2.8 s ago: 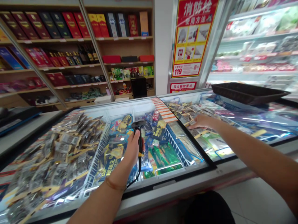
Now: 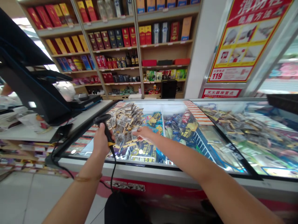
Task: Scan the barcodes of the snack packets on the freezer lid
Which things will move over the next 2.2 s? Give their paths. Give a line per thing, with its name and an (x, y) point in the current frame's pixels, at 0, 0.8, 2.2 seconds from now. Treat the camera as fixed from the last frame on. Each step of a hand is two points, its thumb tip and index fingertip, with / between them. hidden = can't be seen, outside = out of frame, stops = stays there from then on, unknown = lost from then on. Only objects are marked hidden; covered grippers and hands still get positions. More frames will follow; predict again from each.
black handheld barcode scanner: (103, 123) (134, 117) (180, 118)
left hand: (104, 122)/(107, 128) (135, 115)/(137, 122) (184, 120)/(180, 126)

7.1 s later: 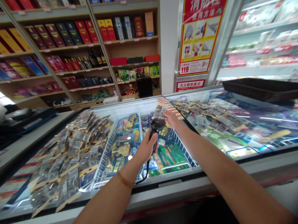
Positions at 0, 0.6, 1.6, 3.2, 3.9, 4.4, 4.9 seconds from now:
black handheld barcode scanner: (157, 126) (142, 127) (26, 159) (138, 123) (139, 125) (140, 126) (144, 124)
clear snack packet with tan edges: (159, 113) (158, 115) (80, 127) hidden hidden hidden hidden
clear snack packet with tan edges: hidden hidden hidden (180, 107) (160, 127) (155, 116) (158, 116)
left hand: (159, 132)/(156, 137) (144, 126)/(144, 135) (24, 156)/(40, 163) (140, 127)/(140, 133) (141, 127)/(141, 135) (142, 127)/(142, 134) (145, 130)/(145, 136)
right hand: (160, 110)/(161, 113) (160, 112)/(163, 116) (82, 121)/(83, 122) (182, 111)/(184, 109) (161, 126)/(164, 124) (152, 123)/(155, 114) (157, 113)/(155, 114)

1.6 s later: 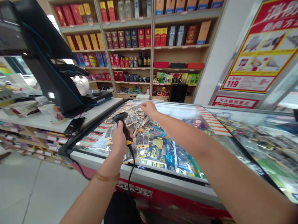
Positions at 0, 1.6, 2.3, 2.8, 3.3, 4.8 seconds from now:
black handheld barcode scanner: (122, 121) (191, 122) (191, 125) (193, 125) (199, 125) (158, 113)
clear snack packet with tan edges: hidden (225, 122) (203, 134) (201, 122) (202, 123) (185, 119)
left hand: (122, 119)/(126, 127) (195, 126)/(188, 132) (196, 127)/(190, 133) (199, 127)/(191, 133) (203, 130)/(196, 136) (161, 114)/(158, 122)
right hand: (142, 107)/(141, 108) (228, 127)/(229, 125) (205, 133)/(208, 132) (196, 127)/(200, 120) (203, 119)/(199, 120) (186, 117)/(189, 121)

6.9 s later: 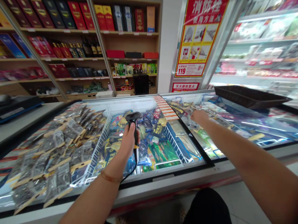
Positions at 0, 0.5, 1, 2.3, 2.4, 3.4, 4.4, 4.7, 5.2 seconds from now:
black handheld barcode scanner: (133, 119) (135, 122) (136, 123) (149, 124) (151, 125) (141, 124) (3, 153) (75, 131) (141, 119)
clear snack packet with tan edges: hidden (157, 129) (157, 131) (160, 113) (160, 113) (157, 117) (74, 113) hidden hidden
left hand: (136, 122)/(135, 129) (137, 122)/(137, 130) (139, 124)/(138, 131) (148, 131)/(148, 135) (150, 132)/(149, 136) (143, 127)/(142, 134) outside/(36, 159) (73, 133)/(87, 140) (143, 120)/(142, 127)

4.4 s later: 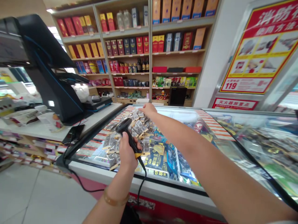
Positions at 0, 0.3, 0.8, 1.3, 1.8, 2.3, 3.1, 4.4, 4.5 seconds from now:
black handheld barcode scanner: (125, 128) (156, 125) (201, 128) (198, 130) (193, 129) (192, 128) (200, 130) (175, 123) (165, 121)
clear snack packet with tan edges: hidden hidden hidden outside (197, 132) (198, 133) (207, 129) (195, 125) (187, 122)
left hand: (127, 129)/(132, 137) (159, 126)/(159, 134) (206, 130)/(199, 136) (203, 133)/(196, 139) (198, 131)/(192, 138) (197, 130)/(191, 137) (204, 134)/(197, 140) (180, 125)/(175, 133) (171, 124)/(166, 132)
right hand: (139, 109)/(143, 110) (173, 115)/(172, 116) (273, 145)/(277, 146) (294, 151)/(297, 152) (197, 127)/(201, 131) (198, 137)/(204, 136) (207, 125)/(206, 127) (195, 125)/(197, 126) (188, 123)/(190, 124)

